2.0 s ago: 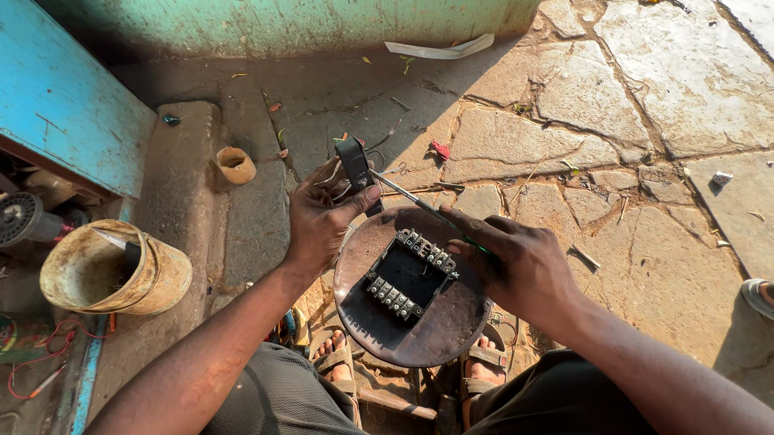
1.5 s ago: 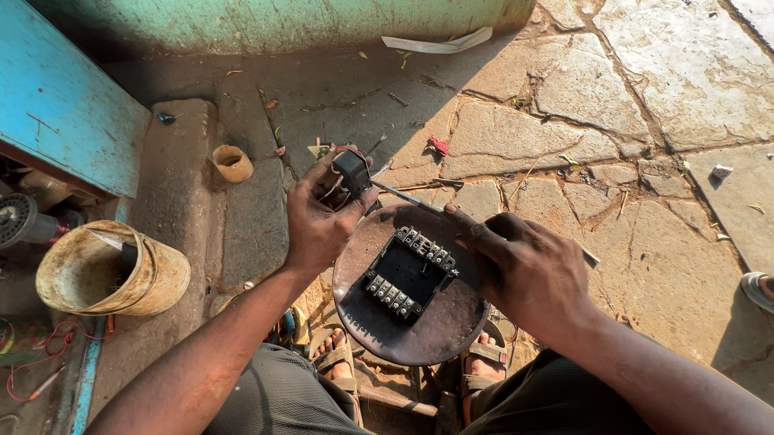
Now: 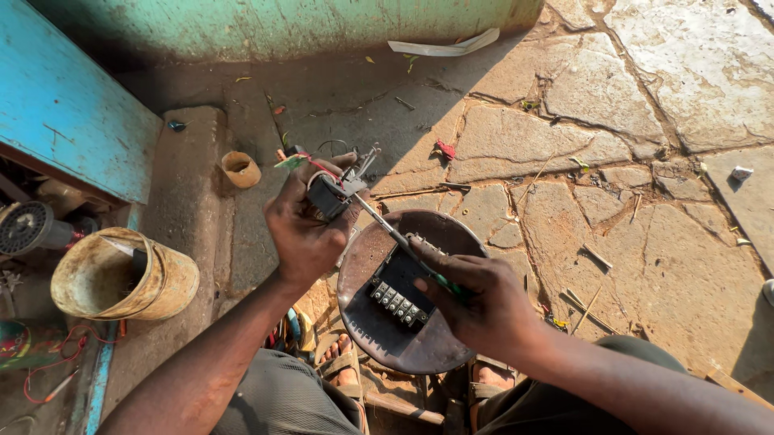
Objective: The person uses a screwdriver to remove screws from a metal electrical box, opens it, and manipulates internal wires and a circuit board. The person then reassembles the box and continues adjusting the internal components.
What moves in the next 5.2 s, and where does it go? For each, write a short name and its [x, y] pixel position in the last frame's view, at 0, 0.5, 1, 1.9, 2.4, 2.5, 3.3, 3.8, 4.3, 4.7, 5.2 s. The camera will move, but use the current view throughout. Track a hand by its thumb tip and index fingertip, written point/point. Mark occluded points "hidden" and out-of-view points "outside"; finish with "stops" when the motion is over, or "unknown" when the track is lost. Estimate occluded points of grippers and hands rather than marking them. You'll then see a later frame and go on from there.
black electrical module with coils and wires: [330, 193] [315, 170] [351, 217] [382, 271] [367, 244] [369, 246] [406, 269] [403, 256] [384, 260] [397, 256] [384, 234]
green-handled screwdriver: [418, 259] [394, 250] [500, 183] [449, 200] [481, 176] [483, 179] [444, 203] [462, 191] [452, 204] [469, 186] [481, 183]
left hand: [354, 199]/[342, 175] [346, 180]/[328, 149] [367, 243]/[353, 197] [372, 278]/[414, 230] [361, 209]/[404, 221] [363, 210]/[407, 224] [415, 232]/[437, 244] [405, 213]/[431, 227] [383, 211]/[413, 245] [386, 208]/[425, 239] [372, 201]/[404, 215]
right hand: [422, 285]/[412, 243] [393, 280]/[392, 235] [481, 219]/[471, 203] [432, 234]/[435, 218] [452, 205]/[452, 188] [455, 203]/[441, 190] [428, 241]/[431, 233] [435, 222]/[441, 221] [438, 242]/[424, 221] [447, 226]/[435, 211] [457, 209]/[447, 197]

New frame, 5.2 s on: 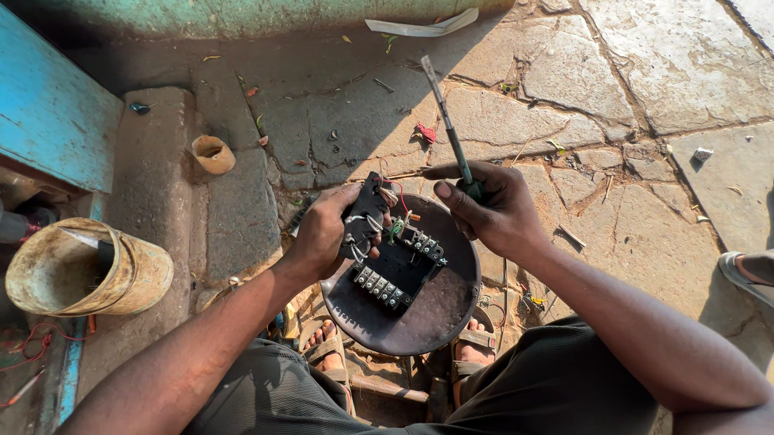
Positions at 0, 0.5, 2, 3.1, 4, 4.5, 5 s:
black electrical module with coils and wires: [364, 217] [340, 197] [366, 206] [378, 205] [392, 231] [393, 246] [383, 232]
green-handled screwdriver: [462, 163] hidden [480, 294] stops
left hand: [351, 184]/[384, 197] [317, 169]/[353, 175] [350, 164]/[374, 170] [394, 216]/[381, 183] [401, 262]/[399, 214] [399, 281]/[404, 218] [391, 261]/[392, 204]
right hand: [438, 190]/[428, 178] [459, 219]/[478, 235] [400, 280]/[397, 270] [418, 231]/[413, 207] [449, 250]/[439, 235] [438, 288]/[442, 260] [427, 275]/[437, 228]

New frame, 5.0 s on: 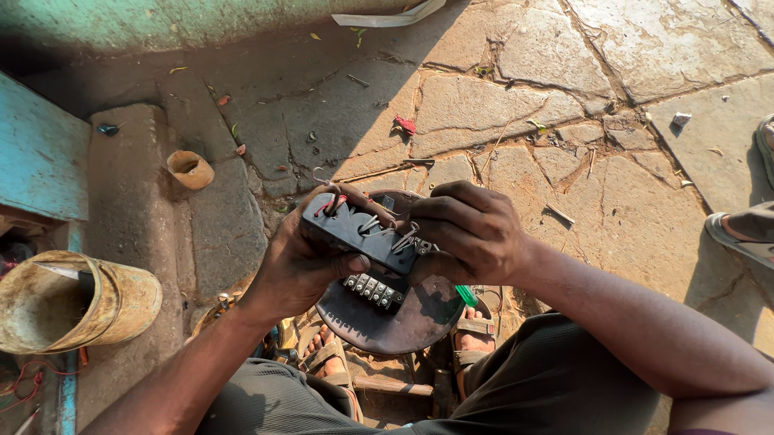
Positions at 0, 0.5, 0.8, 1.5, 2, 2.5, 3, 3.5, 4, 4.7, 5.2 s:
black electrical module with coils and wires: [360, 236] [359, 249] [362, 251] [354, 237] [361, 242] [348, 227] [369, 233] [373, 238] [366, 238] [372, 229] [381, 232]
left hand: [370, 265]/[366, 207] [368, 291]/[371, 215] [369, 291]/[373, 217] [363, 268]/[356, 204] [370, 275]/[373, 200] [368, 257]/[358, 186] [388, 243]/[388, 197] [388, 251]/[386, 200] [394, 258]/[386, 210] [402, 257]/[394, 206] [405, 251]/[392, 199]
right hand: [411, 274]/[416, 226] [416, 295]/[398, 245] [414, 298]/[408, 252] [426, 254]/[415, 241] [420, 251]/[412, 238] [421, 221]/[415, 191] [392, 259]/[388, 197] [396, 263]/[383, 221] [396, 249]/[373, 216] [402, 241]/[388, 206] [406, 253]/[408, 206]

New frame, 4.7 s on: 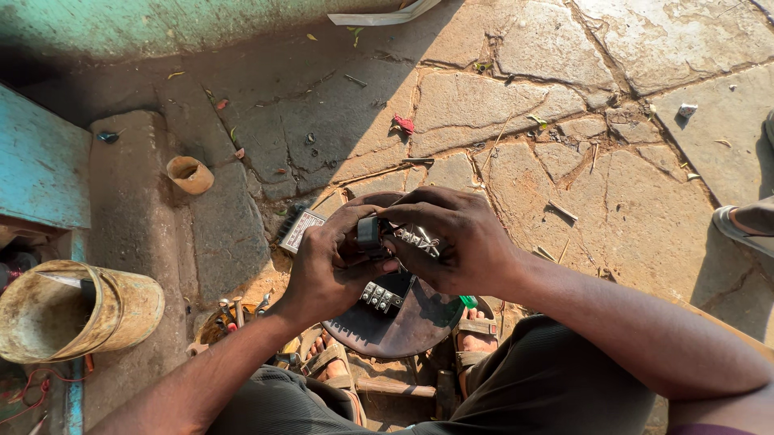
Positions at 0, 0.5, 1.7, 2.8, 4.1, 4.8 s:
black electrical module with coils and wires: [369, 236] [377, 239] [381, 248] [356, 258] [366, 240] [360, 240]
left hand: [400, 263]/[391, 212] [403, 258]/[388, 205] [389, 287]/[397, 224] [361, 293]/[373, 227] [381, 270]/[382, 210] [375, 270]/[373, 211]
right hand: [399, 247]/[384, 212] [404, 259]/[404, 212] [413, 223]/[417, 233] [402, 292]/[406, 264] [410, 258]/[409, 242] [399, 253]/[398, 245]

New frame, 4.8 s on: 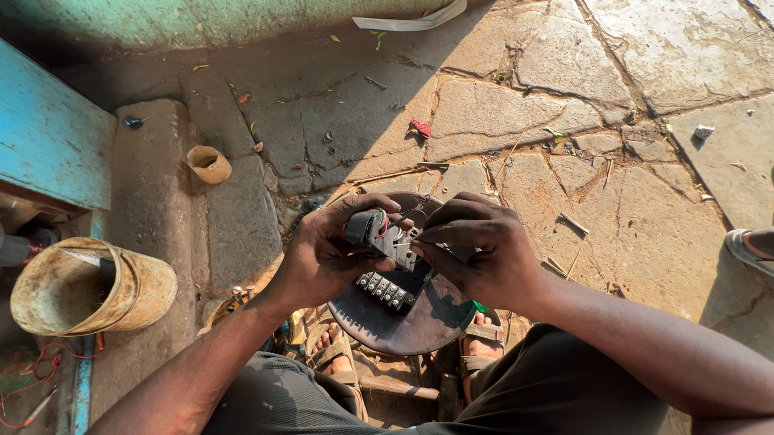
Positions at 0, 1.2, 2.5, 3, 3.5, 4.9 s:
black electrical module with coils and wires: [381, 237] [366, 233] [365, 237] [358, 229] [350, 231] [361, 228]
left hand: [393, 266]/[395, 209] [378, 265]/[374, 203] [381, 268]/[376, 215] [371, 259]/[368, 205] [349, 257]/[355, 191] [352, 247]/[365, 187]
right hand: [419, 252]/[418, 244] [428, 256]/[420, 245] [415, 255]/[410, 239] [409, 252]/[402, 234] [420, 252]/[407, 235] [409, 261]/[407, 248]

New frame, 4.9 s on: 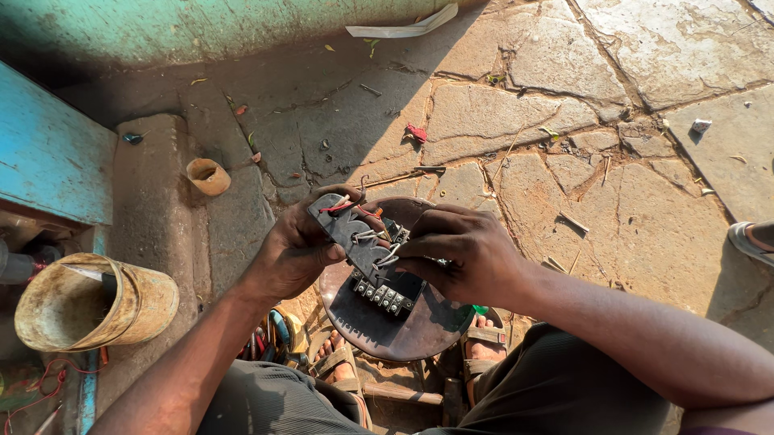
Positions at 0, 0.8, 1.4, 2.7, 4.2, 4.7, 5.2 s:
black electrical module with coils and wires: [352, 237] [357, 252] [369, 253] [383, 250] [388, 217] [380, 226] [384, 231]
left hand: [344, 256]/[356, 195] [335, 260]/[366, 207] [345, 264]/[371, 207] [373, 278]/[381, 199] [403, 244]/[402, 207] [374, 235]/[390, 211] [376, 234]/[395, 223]
right hand: [401, 268]/[399, 255] [403, 272]/[392, 261] [433, 281]/[402, 260] [407, 250]/[385, 217] [399, 220]/[405, 202] [407, 246]/[405, 224] [417, 221]/[407, 212]

